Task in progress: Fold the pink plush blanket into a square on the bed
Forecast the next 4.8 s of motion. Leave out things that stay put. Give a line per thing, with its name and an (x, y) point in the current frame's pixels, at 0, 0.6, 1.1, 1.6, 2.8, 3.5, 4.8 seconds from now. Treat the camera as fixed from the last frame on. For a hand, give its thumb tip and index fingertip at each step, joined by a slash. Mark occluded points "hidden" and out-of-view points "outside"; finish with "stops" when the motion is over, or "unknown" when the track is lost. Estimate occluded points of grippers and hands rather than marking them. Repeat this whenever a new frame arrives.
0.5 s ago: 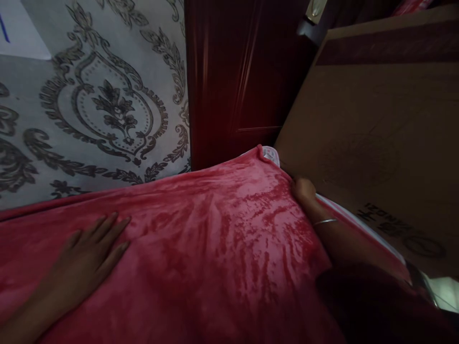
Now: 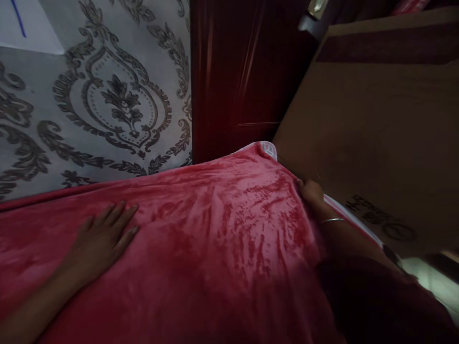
pink plush blanket: (140, 253) (97, 322) outside outside (135, 306) stops
left hand: (131, 227)/(133, 210) (145, 242)/(150, 226) outside outside (182, 274)/(177, 242) (188, 273)/(180, 242) unknown
right hand: (297, 181)/(300, 186) (321, 199)/(326, 204) (357, 220)/(361, 220) (367, 226)/(370, 225) (272, 193)/(273, 181) (289, 187)/(287, 180) (285, 191)/(280, 185)

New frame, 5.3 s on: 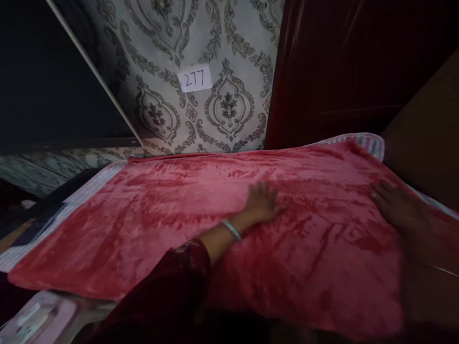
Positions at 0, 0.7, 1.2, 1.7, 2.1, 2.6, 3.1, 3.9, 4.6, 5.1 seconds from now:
pink plush blanket: (226, 215) (226, 215) (226, 215) (226, 215) (226, 215) (226, 215) (226, 215) (175, 214) (196, 212) (196, 212)
left hand: (285, 208)/(275, 189) (231, 193)/(229, 180) (231, 192)/(230, 180) (231, 192)/(230, 180) (232, 194)/(231, 182) (219, 199)/(221, 187) (130, 190)/(131, 186) (92, 197)/(93, 198) (196, 204)/(202, 191) (171, 190)/(173, 182)

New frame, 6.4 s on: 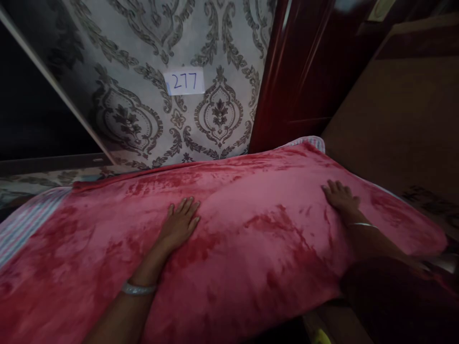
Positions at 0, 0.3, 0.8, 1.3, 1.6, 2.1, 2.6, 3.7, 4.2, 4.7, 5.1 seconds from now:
pink plush blanket: (215, 225) (215, 225) (215, 225) (215, 225) (215, 225) (215, 225) (222, 254) (225, 238) stops
left hand: (198, 217)/(199, 203) (197, 215)/(199, 201) (229, 226)/(230, 209) unknown

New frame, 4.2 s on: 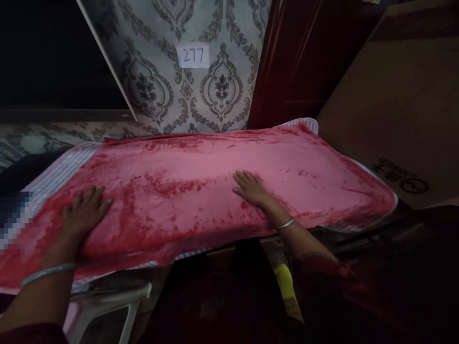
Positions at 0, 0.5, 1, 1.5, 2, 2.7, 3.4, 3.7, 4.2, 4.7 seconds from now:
left hand: (107, 195)/(101, 187) (125, 196)/(119, 188) (187, 228)/(189, 208) (117, 236)/(108, 223) (172, 193)/(169, 179) (133, 177)/(130, 170) (145, 164)/(140, 159) (172, 168)/(168, 162) (116, 182)/(104, 181) (206, 169)/(206, 161)
right hand: (235, 188)/(235, 175) (289, 195)/(291, 185) (242, 210)/(238, 195) (269, 203)/(271, 184) (194, 182)/(192, 173) (196, 185)/(193, 176) (195, 185)/(191, 176) (195, 185)/(191, 175) (192, 184)/(190, 175) (216, 162)/(216, 156)

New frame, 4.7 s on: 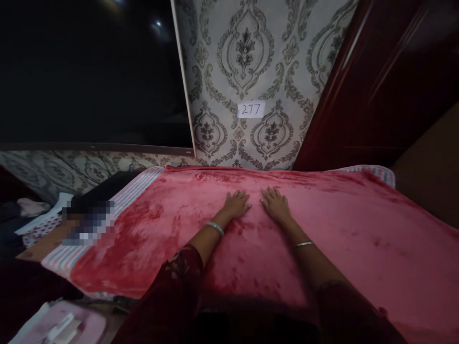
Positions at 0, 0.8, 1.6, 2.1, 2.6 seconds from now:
left hand: (251, 206)/(250, 197) (185, 194)/(174, 192) unknown
right hand: (262, 200)/(261, 193) (261, 202)/(261, 195) (261, 202)/(261, 195) (256, 201)/(255, 193) (315, 191)/(317, 186)

